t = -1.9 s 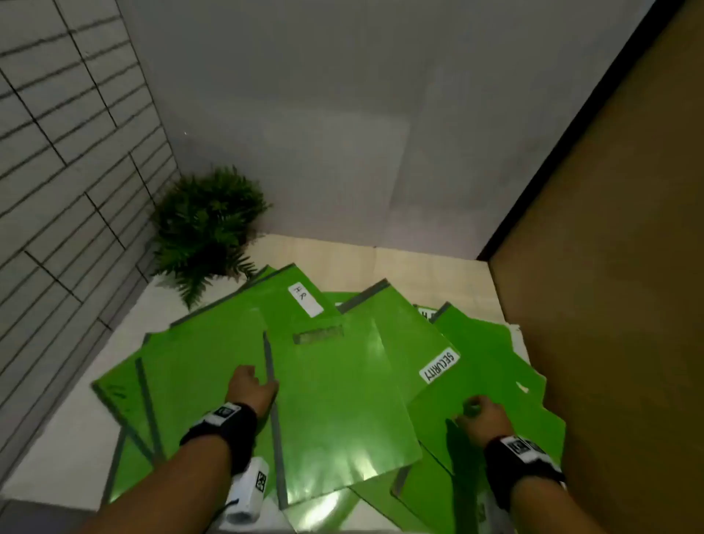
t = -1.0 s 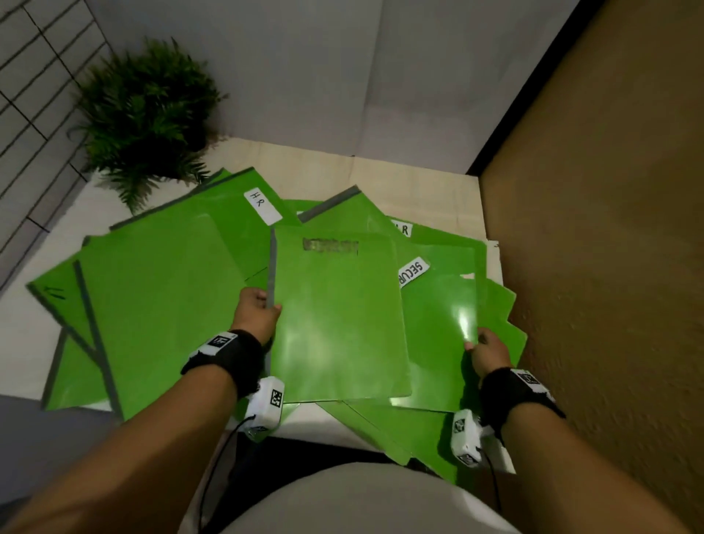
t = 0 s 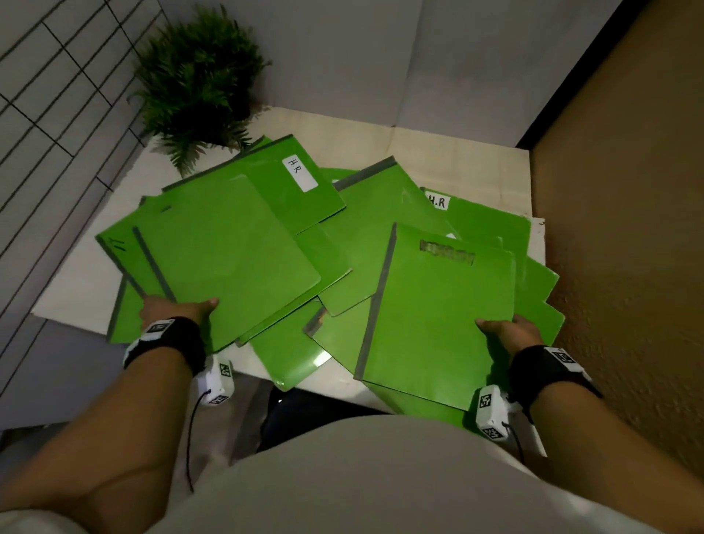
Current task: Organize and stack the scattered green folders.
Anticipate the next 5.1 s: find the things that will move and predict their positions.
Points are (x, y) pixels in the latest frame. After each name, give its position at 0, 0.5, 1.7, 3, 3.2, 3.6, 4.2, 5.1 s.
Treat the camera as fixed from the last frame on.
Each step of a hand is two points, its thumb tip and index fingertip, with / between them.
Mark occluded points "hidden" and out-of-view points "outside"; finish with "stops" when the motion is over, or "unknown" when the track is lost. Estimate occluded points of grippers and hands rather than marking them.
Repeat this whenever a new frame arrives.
plain green folder: (225, 259) (291, 228) (440, 320) (444, 320) (443, 317) (449, 330) hidden hidden
green folder with long H.R label: (269, 187) (269, 187) (269, 187) (255, 201) (253, 202) (323, 186) (428, 284) (434, 328)
left hand: (220, 297)/(162, 307) (257, 270)/(240, 262) (404, 309)/(379, 279) (249, 248)/(212, 252) (220, 243)/(194, 254) (268, 237)/(251, 235) (362, 292)/(353, 276) (372, 280)/(371, 279)
right hand: (477, 316)/(511, 315) (487, 327)/(513, 319) (477, 304)/(510, 317) (480, 328)/(518, 325) (482, 327)/(519, 324) (493, 321)/(513, 327) (493, 339)/(527, 312) (503, 309)/(536, 315)

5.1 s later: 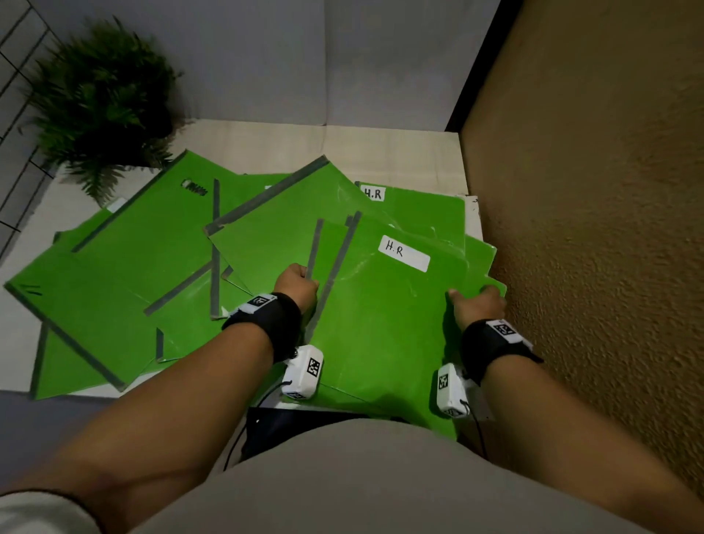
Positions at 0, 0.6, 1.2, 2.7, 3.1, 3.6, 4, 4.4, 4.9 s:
green folder with long H.R label: (387, 319) (414, 321) (341, 243) (250, 311) (223, 300) (218, 303) hidden hidden hidden
green folder labelled SECURITY: (286, 231) (286, 231) hidden (293, 210) (278, 166) (271, 72) (257, 299) (256, 303) (276, 325)
left hand: (315, 282)/(314, 281) (365, 303)/(343, 280) (292, 274)/(251, 239) (208, 308)/(185, 276) (165, 304)/(149, 281) (154, 284)/(138, 251) (185, 306)/(175, 290) (192, 293)/(179, 279) (216, 301)/(204, 295)
right hand: (448, 289)/(480, 290) (449, 301)/(466, 287) (394, 178)/(395, 180) (349, 224)/(387, 244) (343, 161)/(372, 155) outside (305, 223)/(321, 215) (309, 268)/(324, 264) (417, 316)/(466, 324)

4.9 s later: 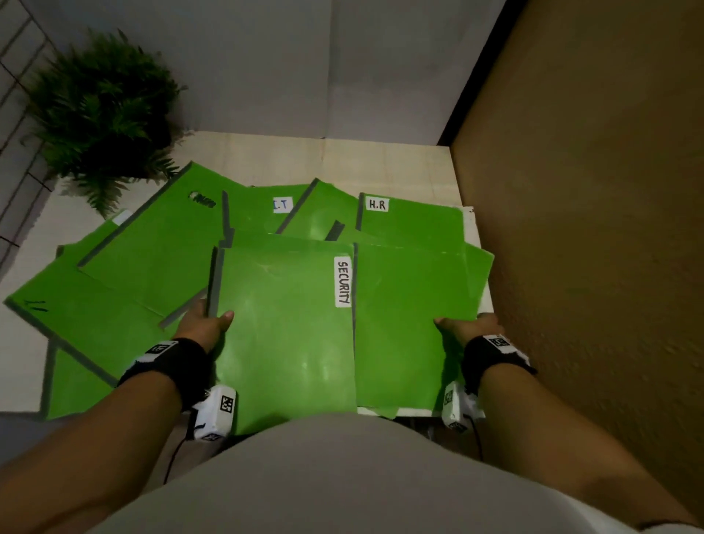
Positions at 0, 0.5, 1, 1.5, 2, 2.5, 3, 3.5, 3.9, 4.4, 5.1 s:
green folder labelled SECURITY: (286, 334) (289, 342) (290, 341) (292, 337) (295, 354) hidden hidden hidden hidden hidden hidden
green folder with small H.R label: (412, 226) (411, 222) (411, 217) (442, 170) (336, 151) (315, 295) (326, 302) (294, 305) (288, 299) (288, 295) (282, 319)
green folder with Security tab: hidden hidden hidden (388, 308) (388, 308) (388, 308) (388, 308) (388, 308) (371, 280) (397, 287) (409, 229)
left hand: (232, 312)/(217, 306) (230, 321)/(219, 324) (231, 323)/(220, 326) (229, 322)/(219, 325) (227, 334)/(219, 291) (243, 336)/(234, 299) (244, 342)/(229, 298) (258, 351)/(217, 317) (241, 345)/(213, 336) (241, 346)/(215, 339) (237, 334)/(213, 336)
right hand: (427, 320)/(470, 326) (441, 307)/(467, 316) (443, 297)/(474, 295) (539, 197)/(556, 186) (486, 184)/(518, 179) (387, 318)/(408, 307) (381, 327)/(400, 320) (353, 302)/(362, 290) (384, 285)/(404, 289) (416, 260)/(429, 237) (441, 192)/(470, 149)

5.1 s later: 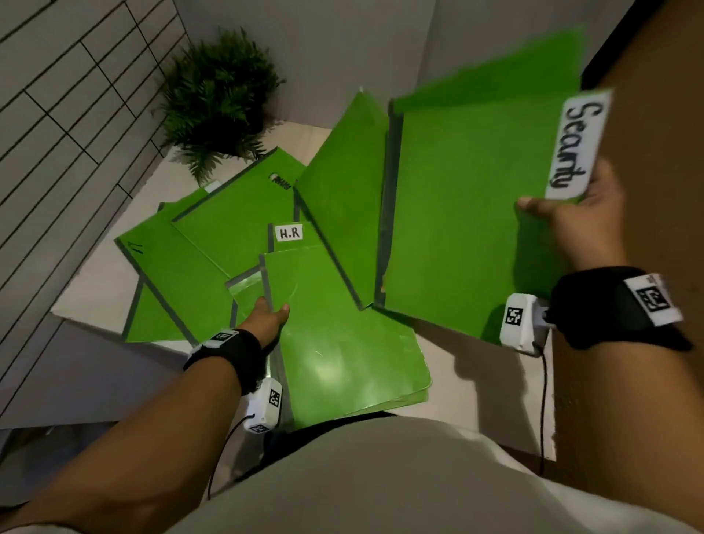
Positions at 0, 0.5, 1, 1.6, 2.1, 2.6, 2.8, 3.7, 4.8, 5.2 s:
green folder with Security tab: (479, 215) (405, 331) (543, 175) (353, 312) (401, 286) (422, 311) (419, 311) (485, 334) hidden hidden
green folder labelled I.T: (327, 199) (327, 199) (327, 199) (327, 199) (327, 199) (327, 199) (345, 237) (379, 208) (389, 247) (339, 237)
green folder with scribbled label: (239, 215) (239, 215) (239, 215) (239, 215) (239, 215) (239, 215) (239, 215) (239, 215) (253, 216) (240, 204)
left hand: (288, 306)/(267, 304) (298, 289)/(265, 298) (293, 322)/(261, 303) (308, 307)/(283, 303) (345, 301)/(322, 258) (307, 259)/(278, 259) (335, 268)/(300, 262) (318, 262)/(306, 224) (210, 255)/(199, 246) (204, 220)/(174, 194)
right hand: (517, 198)/(558, 156) (437, 284)/(436, 258) (602, 155)/(625, 147) (391, 323)/(415, 287) (429, 296)/(430, 302) (452, 312)/(475, 327) (453, 315)/(477, 328) (482, 294)/(472, 311) (406, 262)/(409, 266) (345, 235)/(362, 250)

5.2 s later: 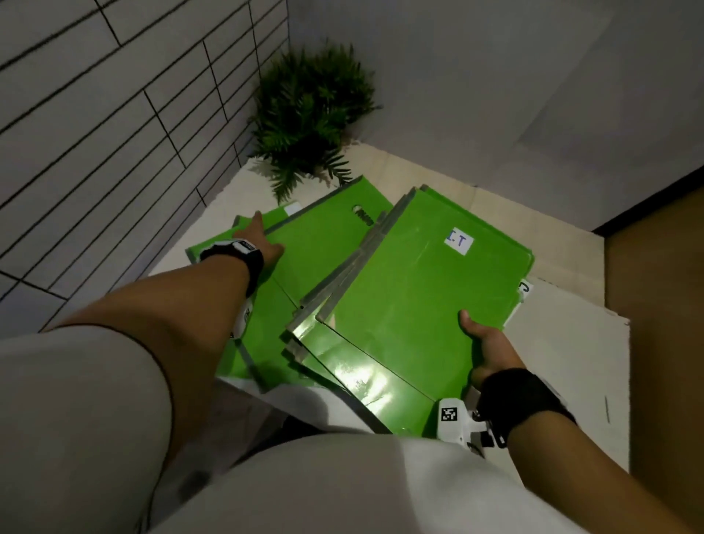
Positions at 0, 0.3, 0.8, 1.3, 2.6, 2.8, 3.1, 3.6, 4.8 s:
green folder labelled I.T: (429, 297) (415, 304) (408, 317) (423, 319) hidden hidden hidden hidden hidden
green folder with scribbled label: (324, 237) (329, 246) (299, 292) (326, 270) (441, 364) (445, 364) (452, 363) (468, 367) (478, 387)
green folder with red HR label: (225, 237) (225, 237) (240, 266) (272, 251) (449, 269) (467, 273) (471, 275) (520, 279) (524, 302)
green folders with H-R label on top: (281, 391) (281, 391) (281, 391) (281, 391) (281, 391) (281, 391) (281, 391) (376, 300) (385, 309)
left hand: (284, 247)/(256, 212) (291, 271)/(274, 271) (243, 309)/(191, 301) (298, 330)/(255, 302) (366, 342)/(378, 312) (380, 342)/(389, 307) (389, 359)/(411, 311) (334, 315)/(301, 287) (338, 298)/(306, 295)
right hand: (450, 307)/(452, 316) (434, 319)/(429, 326) (429, 341)/(444, 365) (441, 352)/(458, 373) (506, 361)/(510, 373) (489, 379)/(514, 364) (512, 362)/(497, 362) (516, 392)/(524, 382) (528, 402)/(532, 399)

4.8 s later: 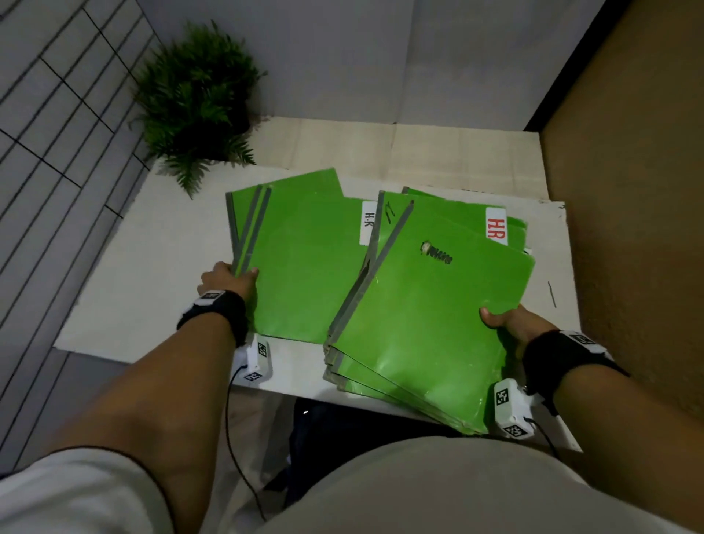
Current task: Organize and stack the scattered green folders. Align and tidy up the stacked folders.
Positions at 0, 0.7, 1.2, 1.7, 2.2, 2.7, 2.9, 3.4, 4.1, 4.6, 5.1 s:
green folder with red HR label: (453, 218) (454, 215) (454, 216) (468, 213) hidden hidden hidden hidden hidden hidden hidden
green folders with H-R label on top: (303, 262) (313, 259) (308, 256) (335, 85) (448, 308) (420, 276) (389, 179) (336, 181) (312, 185) (310, 190) (309, 192)
left hand: (258, 267)/(233, 274) (293, 274)/(254, 282) (282, 265)/(257, 265) (268, 107)/(248, 85) (396, 311)/(355, 272) (374, 290)/(351, 267) (334, 227)/(317, 188) (292, 172)/(288, 132) (244, 106)/(247, 78) (248, 108)/(253, 75) (248, 144)/(230, 91)
right hand: (472, 311)/(484, 309) (475, 309)/(492, 329) (480, 305)/(494, 335) (494, 288)/(506, 309) (496, 279)/(489, 300) (466, 295)/(472, 257) (453, 215)/(466, 180) (407, 192)/(469, 132) (382, 191)/(416, 135) (389, 178)/(426, 130) (397, 171)/(488, 113)

